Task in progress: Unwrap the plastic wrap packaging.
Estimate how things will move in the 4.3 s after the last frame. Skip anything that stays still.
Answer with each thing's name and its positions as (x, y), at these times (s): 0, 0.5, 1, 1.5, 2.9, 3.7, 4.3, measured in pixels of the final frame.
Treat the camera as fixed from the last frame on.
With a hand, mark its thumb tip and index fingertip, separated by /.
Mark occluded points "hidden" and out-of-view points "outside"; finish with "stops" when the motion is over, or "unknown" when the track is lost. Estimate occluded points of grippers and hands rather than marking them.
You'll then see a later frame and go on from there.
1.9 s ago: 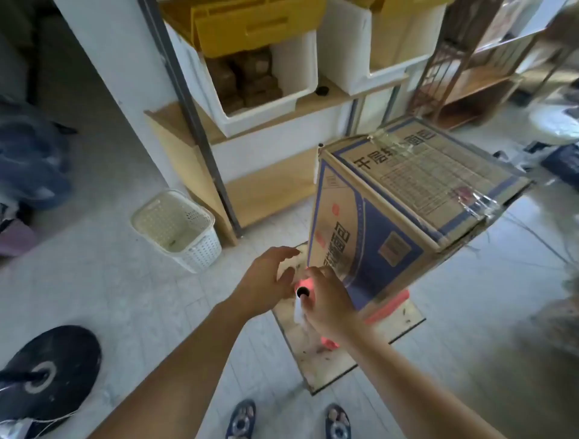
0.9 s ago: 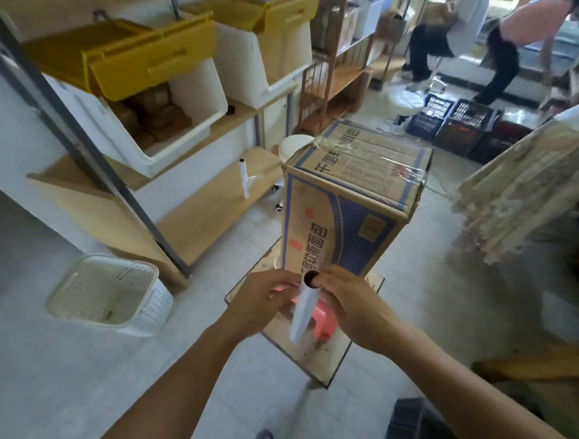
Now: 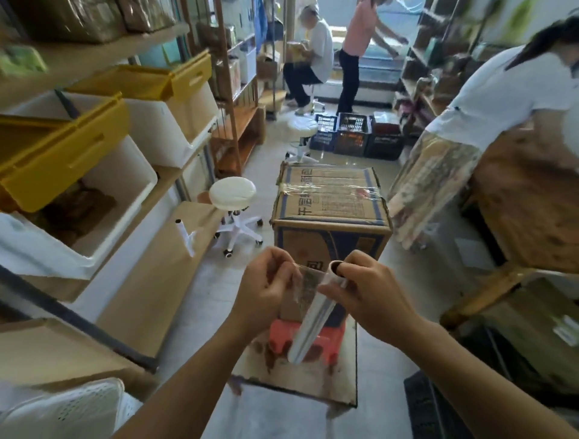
roll of clear plastic wrap: (316, 313) (303, 317) (308, 328) (322, 325) (345, 305) (361, 310) (407, 301)
left hand: (290, 264)/(293, 268) (301, 275)/(300, 275) (312, 294)/(309, 301) (307, 328)/(311, 326) (287, 316)/(297, 324) (308, 314)/(315, 335) (353, 331)/(350, 338)
right hand: (319, 285)/(328, 286) (307, 294)/(313, 290) (315, 291)/(329, 283) (330, 293)/(346, 290) (373, 269)/(365, 255) (411, 266)/(406, 239) (466, 243)/(447, 233)

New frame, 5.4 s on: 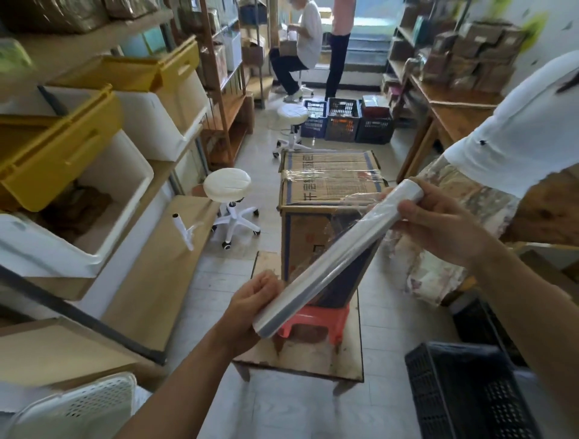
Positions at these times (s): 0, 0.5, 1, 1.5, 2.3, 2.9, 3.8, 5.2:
roll of clear plastic wrap: (337, 259) (280, 256) (268, 287) (293, 309) (351, 296) (345, 282) (359, 269) (401, 245)
left hand: (283, 282)/(276, 296) (225, 261)/(232, 286) (276, 247)/(283, 247) (285, 240)/(290, 250) (332, 293)/(321, 293) (336, 275)/(330, 286) (334, 312)/(326, 306) (352, 303)/(355, 285)
right hand: (399, 205)/(390, 198) (331, 203)/(328, 192) (300, 236)/(305, 229) (341, 281)/(345, 266) (388, 268)/(373, 224) (372, 228)/(377, 205) (380, 211)/(391, 178) (427, 188)/(443, 154)

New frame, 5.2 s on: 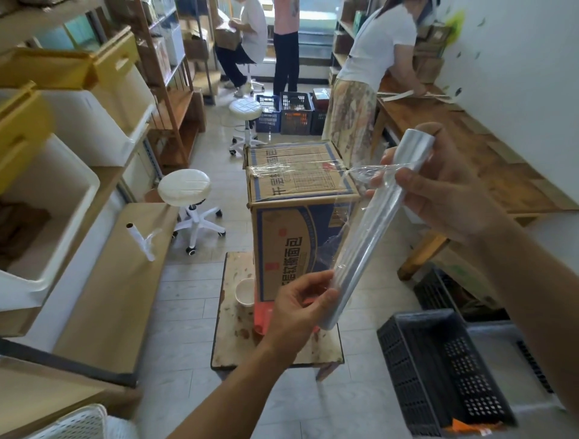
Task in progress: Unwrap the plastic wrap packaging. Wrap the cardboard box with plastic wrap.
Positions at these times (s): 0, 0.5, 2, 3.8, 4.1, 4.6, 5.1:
roll of clear plastic wrap: (374, 229) (366, 229) (336, 262) (289, 331) (295, 337) (306, 337) (288, 344)
left hand: (334, 290)/(334, 273) (311, 288)/(333, 287) (296, 333)/(318, 326) (283, 380)/(281, 394) (270, 373)/(268, 381) (253, 359)/(250, 364) (280, 348)/(283, 339)
right hand: (394, 173)/(404, 141) (395, 171)/(405, 134) (375, 184)/(364, 174) (288, 317)/(298, 307) (295, 315)/(302, 314) (303, 318)/(320, 304) (292, 319)/(299, 316)

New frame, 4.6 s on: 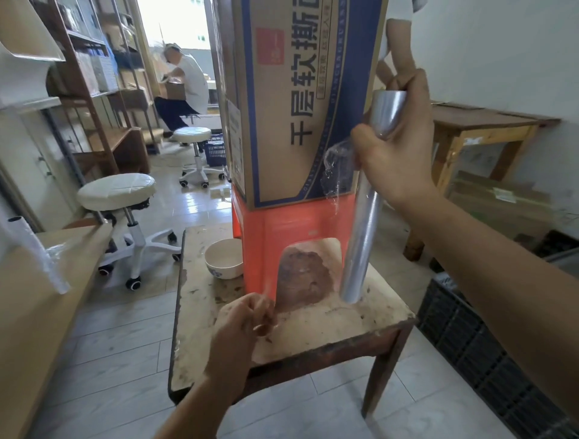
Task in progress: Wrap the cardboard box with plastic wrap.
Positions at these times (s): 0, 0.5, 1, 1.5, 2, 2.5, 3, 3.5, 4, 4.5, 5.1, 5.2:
roll of clear plastic wrap: (368, 198) (335, 231) (289, 267) (314, 256) (314, 254) (337, 258) (331, 265) (324, 263) (302, 255) (290, 139) (281, 36) (290, 29)
left hand: (262, 312)/(258, 328) (318, 253)/(317, 240) (247, 243)/(259, 254) (314, 305)/(304, 301) (276, 285)/(270, 297) (290, 226)/(293, 234) (229, 249)/(229, 242) (234, 245)/(240, 253) (278, 227)/(289, 254) (206, 32)/(243, 41) outside outside
right hand: (358, 129)/(386, 87) (332, 158)/(348, 132) (320, 178)/(319, 172) (303, 172)/(322, 147) (306, 160)/(327, 156) (312, 145)/(316, 147) (298, 159)/(300, 158) (296, 163)/(296, 161) (276, 146)/(273, 145) outside outside outside

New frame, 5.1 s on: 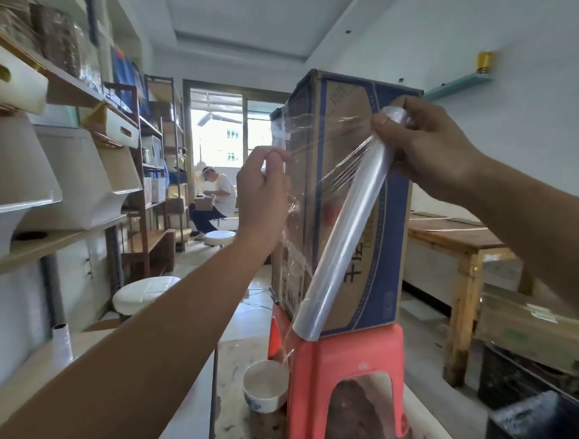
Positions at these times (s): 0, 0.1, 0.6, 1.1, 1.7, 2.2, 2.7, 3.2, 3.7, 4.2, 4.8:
roll of clear plastic wrap: (350, 224) (355, 217) (342, 173) (342, 177) (340, 168) (324, 169) (331, 154) (362, 132) (364, 133) (371, 128) (465, 31)
left hand: (270, 157)/(289, 162) (270, 153)/(287, 158) (280, 140)/(291, 150) (283, 102)/(292, 83) (286, 91)/(301, 104) (286, 93)/(299, 109) (292, 126)/(294, 113) (290, 129)/(294, 99) (286, 125)/(291, 106) (288, 126)/(292, 110) (483, 28)/(387, 55)
right hand: (373, 117)/(373, 124) (368, 98)/(371, 109) (339, 67)/(351, 62) (336, 73)/(352, 68) (321, 87)/(351, 63) (361, 95)/(367, 108) (371, 92)/(367, 107) (398, 67)/(389, 87) (402, 85)/(405, 100) (427, 45)/(420, 92) (424, 16)/(437, 32)

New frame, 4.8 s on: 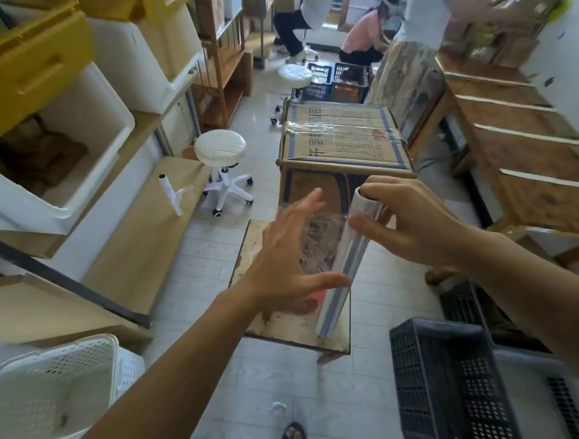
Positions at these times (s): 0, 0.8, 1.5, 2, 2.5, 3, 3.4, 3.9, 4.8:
roll of clear plastic wrap: (348, 262) (372, 229) (385, 234) (392, 216) (393, 210) (394, 209) (399, 211) (400, 210) (392, 214)
left hand: (352, 276)/(328, 200) (354, 191)/(346, 189) (356, 194)/(356, 205) (377, 255)/(375, 260) (380, 241)/(387, 242) (352, 232)/(353, 243) (366, 252)/(351, 243) (355, 247)/(357, 257) (344, 227)/(372, 221)
right hand: (345, 214)/(366, 217) (358, 248)/(360, 228) (371, 236)/(357, 230) (391, 198)/(367, 203) (385, 198)/(374, 181) (373, 206)/(387, 187) (370, 205)/(403, 185) (377, 196)/(408, 184) (367, 205)/(387, 183)

